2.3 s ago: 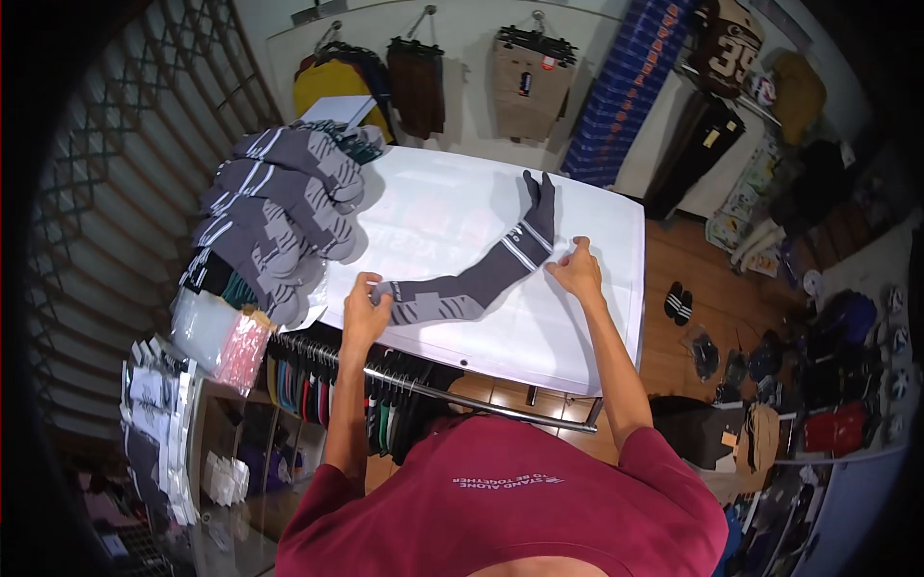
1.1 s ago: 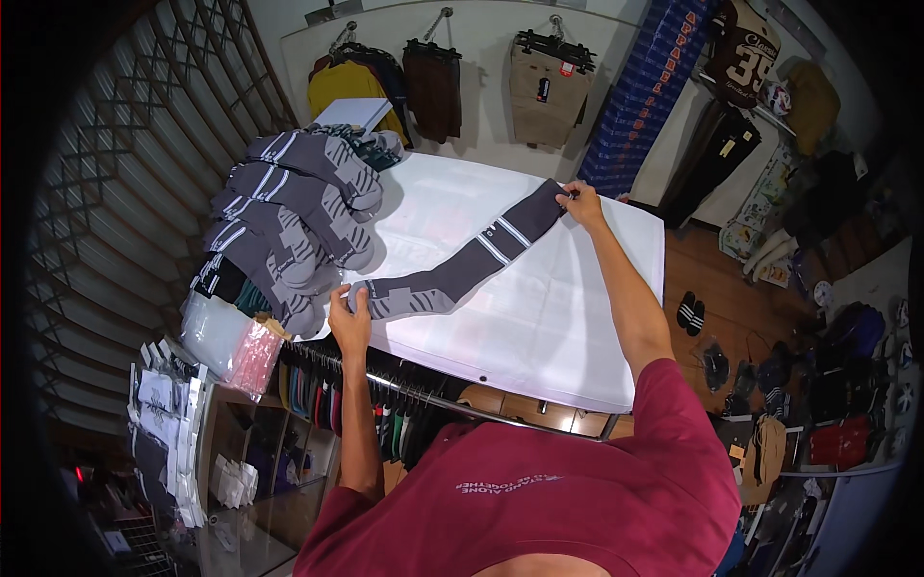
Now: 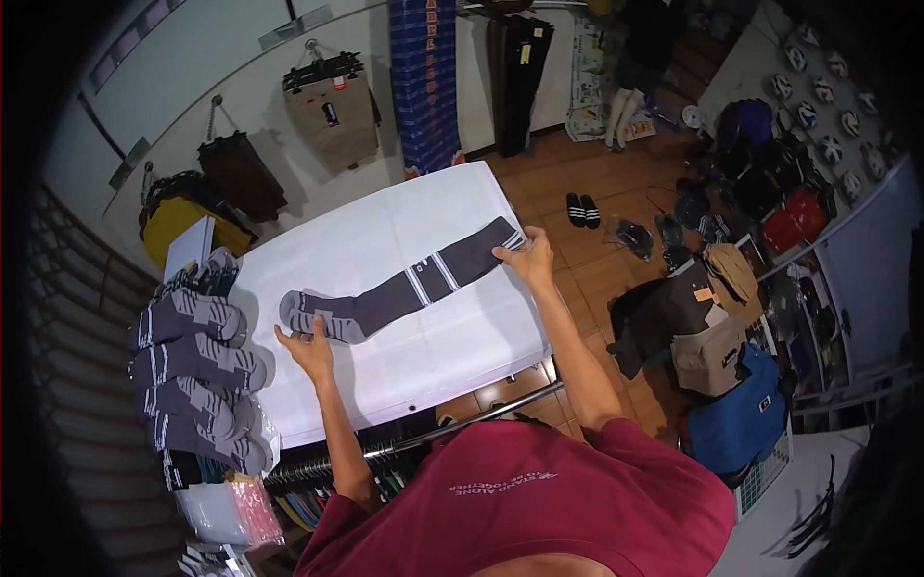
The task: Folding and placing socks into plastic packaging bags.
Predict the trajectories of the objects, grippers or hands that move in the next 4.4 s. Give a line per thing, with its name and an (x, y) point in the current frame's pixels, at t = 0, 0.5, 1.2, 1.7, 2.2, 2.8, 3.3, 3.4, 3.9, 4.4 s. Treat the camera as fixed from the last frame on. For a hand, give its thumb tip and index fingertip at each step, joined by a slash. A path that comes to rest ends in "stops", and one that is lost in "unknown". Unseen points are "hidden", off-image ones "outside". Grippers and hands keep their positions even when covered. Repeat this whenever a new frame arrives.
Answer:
gray long sock pair with white stripes: (400, 294) (398, 292) (383, 301) (378, 303) (400, 289) (397, 293) (405, 289) stops
left hand: (316, 319)/(275, 325) (328, 321)/(278, 318) (330, 321)/(279, 318) (329, 319)/(279, 315) (393, 308)/(378, 288) (412, 328)/(401, 304) (380, 473)/(364, 469) (368, 510)/(356, 509) outside outside
right hand: (494, 253)/(527, 230) (495, 242)/(502, 236) (421, 293)/(427, 272) (426, 302)/(413, 280) (434, 298)/(435, 244) (436, 298)/(416, 273) (417, 333)/(395, 305) (395, 366)/(371, 344) (341, 389)/(333, 358) (344, 383)/(336, 353)

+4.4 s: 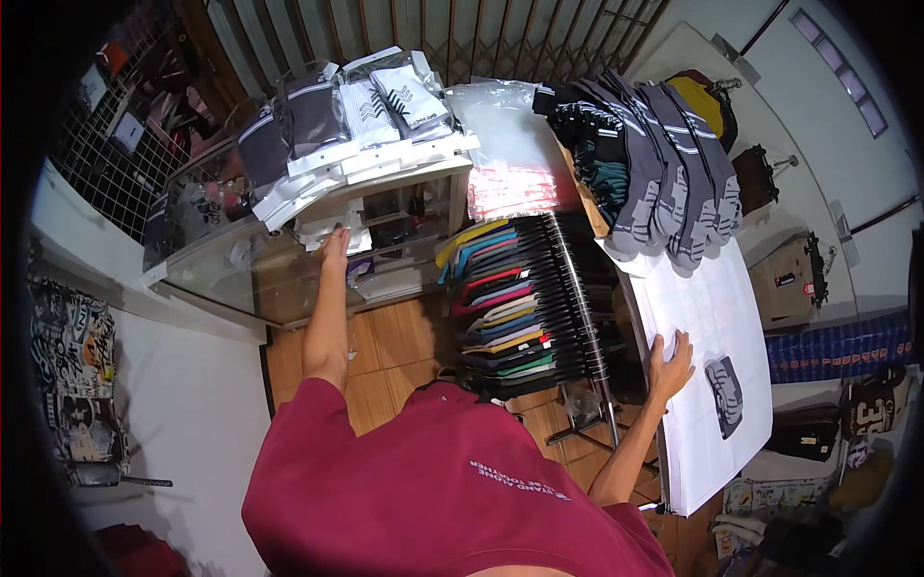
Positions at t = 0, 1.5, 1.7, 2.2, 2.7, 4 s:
gray long sock pair with white stripes: (725, 395) (725, 395) (725, 395) (725, 395) (715, 389) (704, 396)
clear plastic bag with white header: (332, 228) (650, 331) (690, 329) (723, 344) (719, 301) (731, 319)
left hand: (338, 224)/(339, 227) (576, 376)/(574, 371) (607, 343)/(602, 341) (710, 298)/(685, 294) (693, 327)/(703, 311) (685, 347)/(697, 350)
right hand: (659, 339)/(679, 332) (705, 332)/(699, 322) (747, 367)/(748, 357) (728, 385)/(730, 379) (697, 395)/(720, 377) (693, 406)/(715, 393)

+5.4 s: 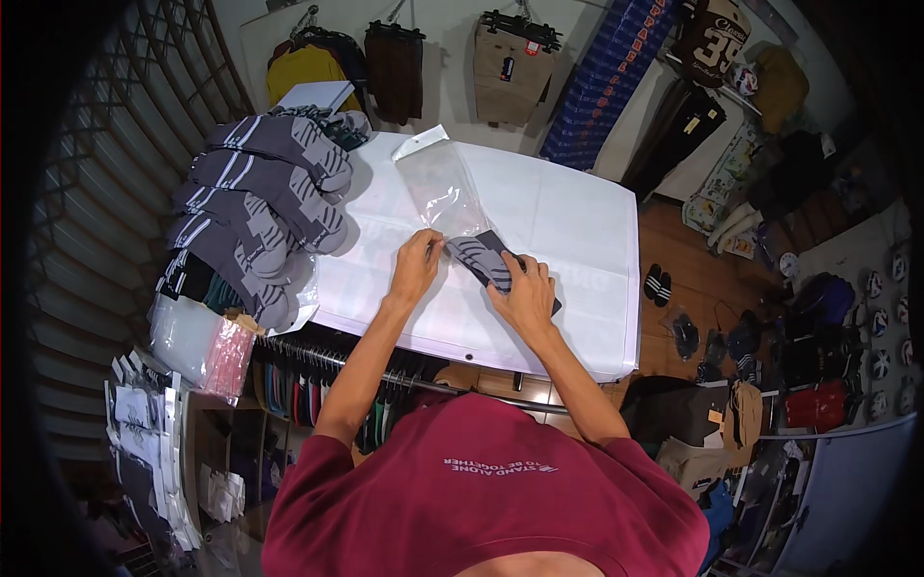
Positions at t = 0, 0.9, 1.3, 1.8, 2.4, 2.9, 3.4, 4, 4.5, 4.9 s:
gray long sock pair with white stripes: (500, 268) (480, 258) (460, 235) (456, 233) (448, 226) (424, 206) (417, 200) (413, 193) (435, 198) (435, 202)
clear plastic bag with white header: (442, 188) (429, 189) (424, 194) (422, 192) (419, 194) (416, 191) (413, 190) (413, 189) (430, 194) (432, 195)
left hand: (441, 244)/(438, 240) (438, 258)/(422, 231) (439, 257)/(423, 230) (439, 257)/(421, 227) (440, 257)/(421, 226) (441, 257)/(421, 225) (441, 258)/(421, 227) (440, 260)/(425, 227) (428, 269)/(436, 246) (432, 266)/(436, 259)
right hand: (492, 290)/(507, 256) (492, 300)/(503, 269) (473, 270)/(479, 242) (471, 271)/(462, 243) (466, 271)/(462, 243) (454, 256)/(447, 227) (468, 253)/(446, 224) (470, 247)/(453, 219) (513, 249)/(497, 236) (497, 243)/(492, 239)

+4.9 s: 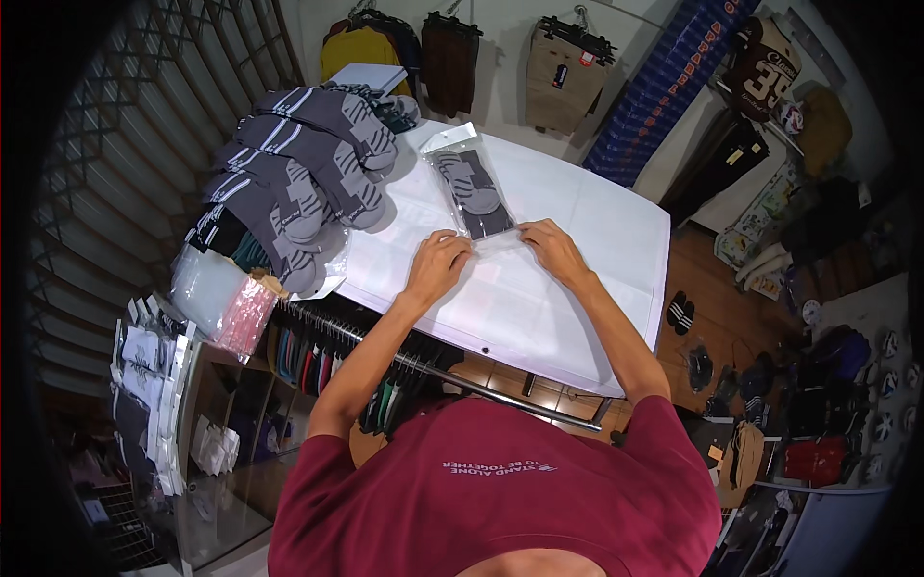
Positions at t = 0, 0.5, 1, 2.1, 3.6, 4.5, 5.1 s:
gray long sock pair with white stripes: (474, 193) (480, 202) (483, 204) (488, 202) outside (169, 522) (161, 524)
clear plastic bag with white header: (471, 188) (479, 195) (483, 197) (488, 195) outside (172, 523) (164, 525)
left hand: (462, 257)/(467, 251) (456, 261)/(454, 258) (457, 245)/(449, 250) (473, 244)/(472, 239) (230, 575)/(228, 569) (195, 529)/(178, 533) (191, 528)/(172, 529)
right hand: (528, 244)/(524, 240) (522, 253)/(521, 250) (512, 240)/(519, 242) (510, 237)/(514, 226) (229, 558)/(242, 553) (151, 482)/(158, 473) (149, 494)/(147, 471)

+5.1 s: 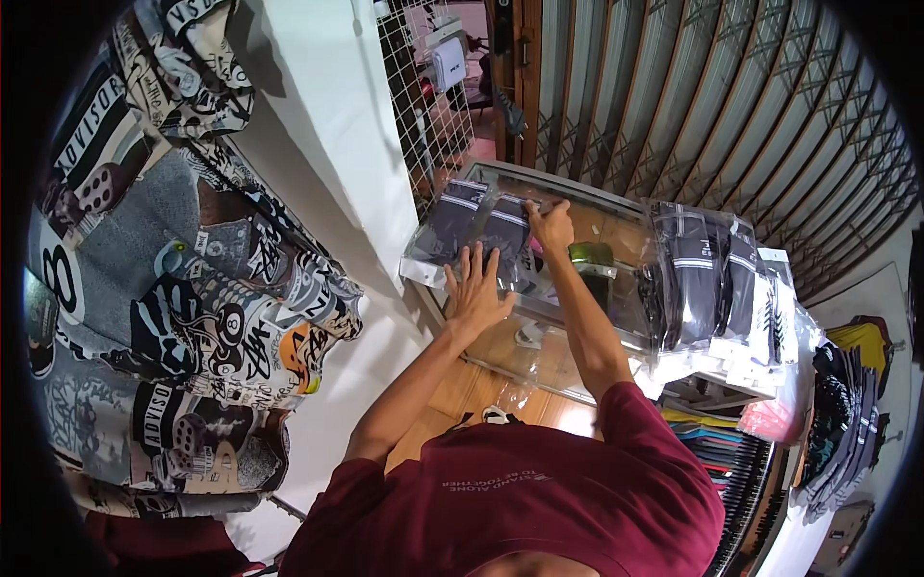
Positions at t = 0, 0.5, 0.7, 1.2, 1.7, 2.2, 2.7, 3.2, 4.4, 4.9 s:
gray long sock pair with white stripes: (501, 235) (492, 253) (492, 253) (492, 253) (492, 253) (492, 253) hidden hidden hidden hidden
clear plastic bag with white header: (500, 239) (489, 263) (489, 263) (489, 263) (489, 263) (489, 263) hidden hidden hidden hidden
gray long sock pair with white stripes: (854, 438) (854, 438) (854, 438) (854, 438) (854, 438) (854, 438) (854, 438) (846, 448) (813, 504) outside
left hand: (509, 295)/(490, 251) (498, 319)/(479, 289) (498, 394)/(491, 376) (442, 489)/(440, 494) (571, 446)/(569, 442) (734, 539)/(740, 531) (796, 518)/(805, 497) (800, 509)/(805, 484) (801, 510)/(791, 503) (784, 524)/(800, 495)
right hand: (525, 205)/(557, 208) (541, 352)/(554, 340) (562, 448)/(570, 443) (564, 549)/(558, 548) (587, 571)/(580, 571) outside/(718, 572) (800, 519)/(801, 516) (809, 503)/(803, 503) (781, 555)/(779, 552) outside

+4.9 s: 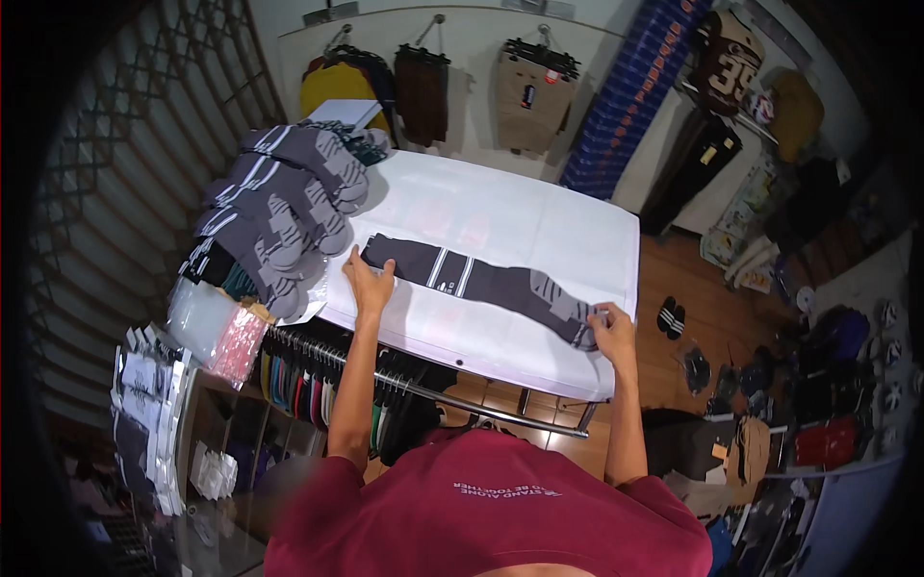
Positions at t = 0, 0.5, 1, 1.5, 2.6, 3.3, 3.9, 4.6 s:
gray long sock pair with white stripes: (488, 283) (491, 278) (490, 278) (488, 277) (493, 275) (489, 276) (450, 258) (449, 265)
left hand: (390, 262)/(350, 246) (390, 262)/(372, 253) (390, 262)/(370, 256) (378, 254)/(367, 258) (462, 233)/(457, 211) (516, 382)/(521, 351) (415, 323)/(413, 313) (381, 286)/(400, 278)
right hand: (588, 317)/(593, 309) (595, 314)/(604, 299) (593, 313)/(604, 296) (595, 307)/(609, 295) (529, 358)/(539, 366) (504, 255)/(488, 250) (514, 261)/(510, 244) (508, 279)/(518, 259)

